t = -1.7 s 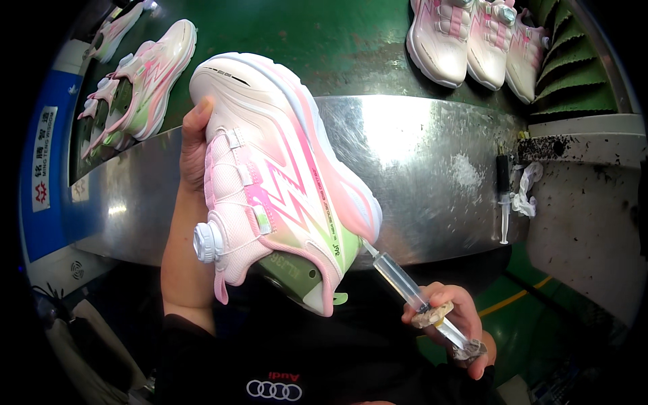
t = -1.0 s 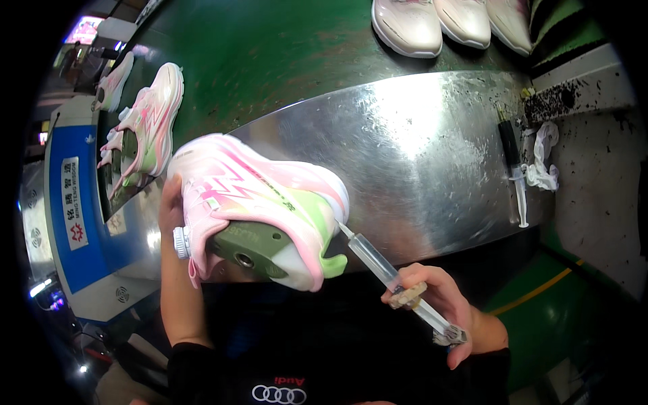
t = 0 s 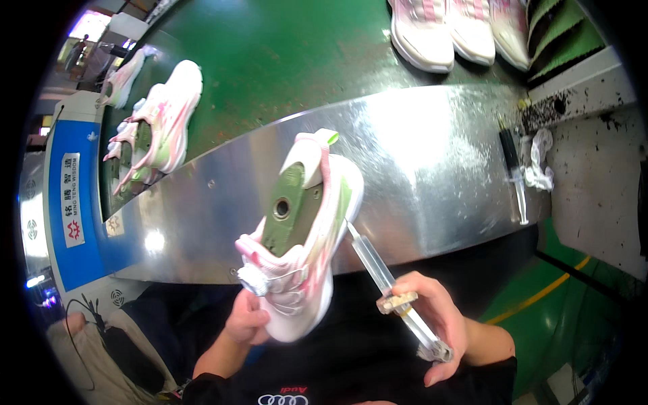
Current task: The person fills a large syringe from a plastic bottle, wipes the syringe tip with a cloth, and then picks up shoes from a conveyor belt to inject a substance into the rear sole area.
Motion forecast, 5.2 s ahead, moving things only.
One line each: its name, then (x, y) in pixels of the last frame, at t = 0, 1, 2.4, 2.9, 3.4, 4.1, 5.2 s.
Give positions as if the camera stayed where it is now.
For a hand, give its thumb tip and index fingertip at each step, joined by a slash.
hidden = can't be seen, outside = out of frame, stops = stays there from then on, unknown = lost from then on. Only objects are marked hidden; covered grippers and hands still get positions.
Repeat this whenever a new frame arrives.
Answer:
large clear syringe: (395, 296) (492, 360) (450, 331) (449, 328) (494, 274) (469, 210) (476, 214)
pink and white sneaker: (302, 235) (351, 222) hidden (365, 185) (317, 232) (380, 4) (380, 4)
left hand: (270, 319)/(281, 265) (392, 284)/(419, 258) unknown
right hand: (422, 388)/(393, 285) outside/(497, 366) (407, 379)/(442, 345) (409, 373)/(443, 342) (438, 322)/(506, 273) (426, 256)/(479, 188) (449, 262)/(480, 188)

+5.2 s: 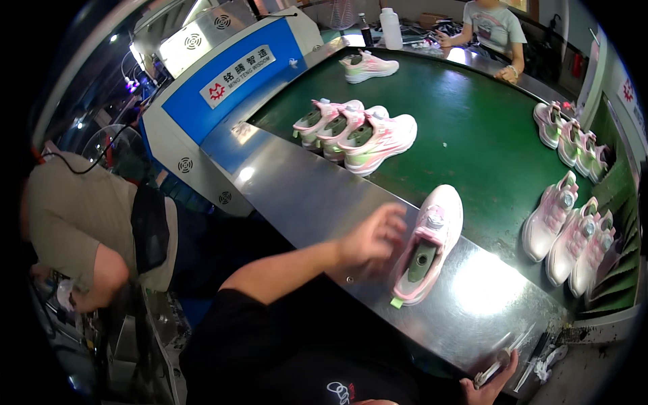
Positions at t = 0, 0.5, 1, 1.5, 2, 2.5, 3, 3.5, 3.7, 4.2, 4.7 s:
large clear syringe: (498, 362) (491, 375) (524, 366) (510, 345) (506, 352) (490, 350) (469, 369) (457, 383) (454, 383) (449, 371) (436, 370)
pink and white sneaker: (428, 245) (436, 252) (450, 293) (450, 303) (447, 298) (449, 273) (446, 271) (440, 279) (435, 280) (400, 274) (388, 293)
left hand: (393, 255)/(403, 213) (470, 203)/(465, 192) (448, 275)/(470, 233) (443, 302)/(474, 254) (444, 292)/(470, 243) (446, 238)/(464, 212) (442, 211)/(462, 217) (445, 203)/(463, 216) (441, 202)/(458, 215) (377, 205)/(384, 210) (335, 279)/(345, 271)
right hand: (462, 379)/(509, 351) outside/(506, 363) unknown

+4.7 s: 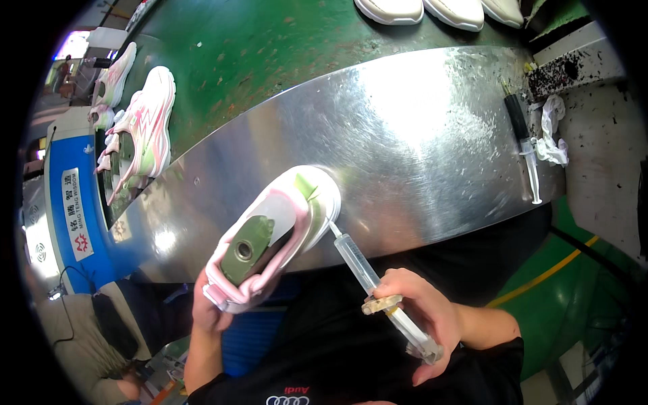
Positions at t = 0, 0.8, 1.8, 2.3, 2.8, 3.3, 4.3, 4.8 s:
large clear syringe: (383, 296) (433, 376) (466, 361) (448, 348) (445, 342) (486, 219) (371, 196) (368, 197)
pink and white sneaker: (271, 238) (305, 221) (345, 188) (347, 178) (335, 178) (282, 214) (277, 215) (275, 214)
left hand: (218, 287)/(230, 257) (331, 313)/(361, 264) (401, 258)/(424, 232) (415, 247)/(444, 219) (411, 246)/(443, 216) (248, 304)/(260, 261) (287, 285)/(228, 220) (285, 280)/(228, 221)
right hand: (409, 382)/(372, 290) outside/(425, 371) outside/(457, 385) (400, 393)/(434, 364) (398, 382)/(433, 360) (440, 297)/(504, 203) (351, 317)/(375, 175) (350, 315)/(372, 174)

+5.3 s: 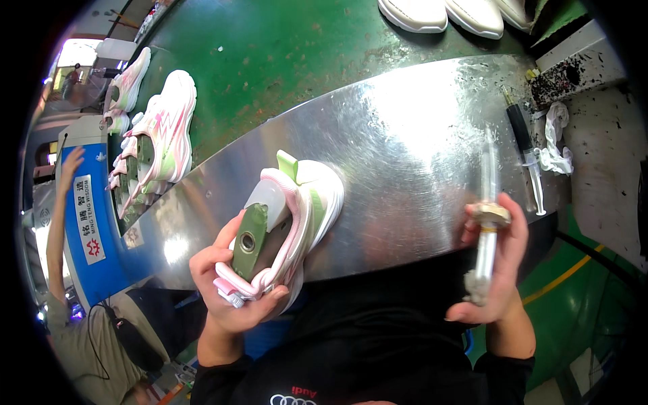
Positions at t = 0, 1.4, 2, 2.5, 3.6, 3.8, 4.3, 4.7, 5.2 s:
large clear syringe: (487, 218) (388, 286) (427, 282) (457, 200) (469, 185) (482, 199) (486, 223) (497, 267) (369, 389)
pink and white sneaker: (280, 231) (283, 237) (279, 235) (326, 6) outside stops
pink and white sneaker: (170, 127) (170, 127) (170, 127) (170, 127) (208, 123) (215, 181) (255, 194) (248, 223) (214, 283)
left hand: (289, 294)/(229, 251) (292, 300)/(230, 261) (289, 302)/(227, 257) outside (189, 160)/(184, 151) (232, 241)/(177, 204) (208, 131)/(215, 123) (185, 192)/(201, 127) (238, 284)/(198, 191)
right hand: (440, 323)/(499, 198) (430, 389)/(388, 283) (428, 391)/(430, 282) (415, 261)/(459, 183) (425, 248)/(471, 170) (440, 278)/(487, 181) (458, 306)/(494, 188) (521, 404)/(504, 225) unknown

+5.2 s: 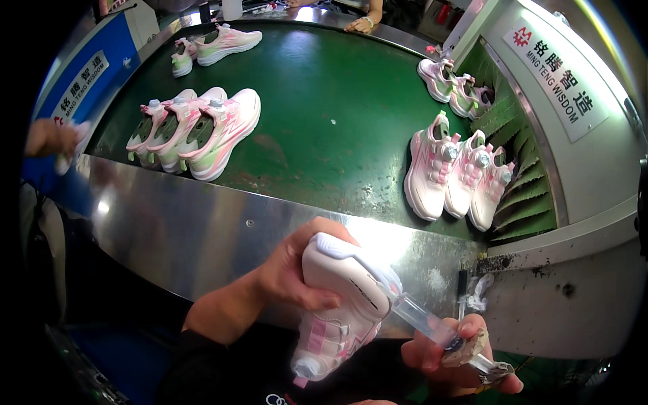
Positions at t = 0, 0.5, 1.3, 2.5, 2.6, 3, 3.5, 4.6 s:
large clear syringe: (451, 339) (442, 338) (424, 332) (401, 366) (399, 367) (394, 361) (376, 356) (404, 388)
pink and white sneaker: (342, 304) (340, 306) (347, 277) (329, 270) (327, 270) (320, 278) (278, 286) (338, 304)
left hand: (335, 311)/(349, 243) (338, 320)/(351, 249) (319, 259)/(328, 205) (300, 188)/(325, 193) (299, 187)/(325, 193) (289, 195)/(312, 203) (219, 271)/(217, 248) (303, 374)/(327, 346)
right hand: (525, 377)/(465, 327) (518, 377)/(455, 324) (479, 387)/(436, 324) outside/(407, 362) outside/(405, 364) outside/(396, 357) outside/(376, 348) outside/(401, 382)

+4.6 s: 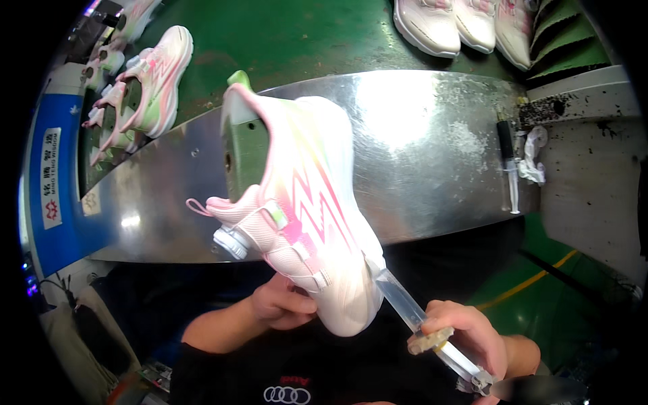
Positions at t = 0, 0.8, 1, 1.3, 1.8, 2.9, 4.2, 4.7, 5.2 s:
large clear syringe: (427, 332) (485, 346) (471, 343) (451, 334) (435, 326) (456, 242) (450, 221) (453, 193) (493, 228)
pink and white sneaker: (299, 208) (356, 190) (359, 187) (359, 176) (360, 168) outside stops
pink and white sneaker: (158, 81) (158, 81) (158, 81) (158, 81) (158, 81) (158, 81) (263, 53) (260, 140) (326, 142)
left hand: (304, 309)/(334, 262) (402, 253)/(422, 213) (410, 245)/(436, 214) (411, 238)/(436, 220) (417, 235)/(446, 216) (365, 75)/(372, 71) (206, 78)/(214, 68) (186, 160)/(190, 120) (317, 51)/(310, 47)
right hand: outside/(423, 322) outside/(484, 357) outside/(473, 356) (406, 393)/(446, 344) (391, 368)/(427, 338) (413, 289)/(460, 231) (427, 262)/(443, 195) (426, 246)/(446, 168) (488, 308)/(492, 198)

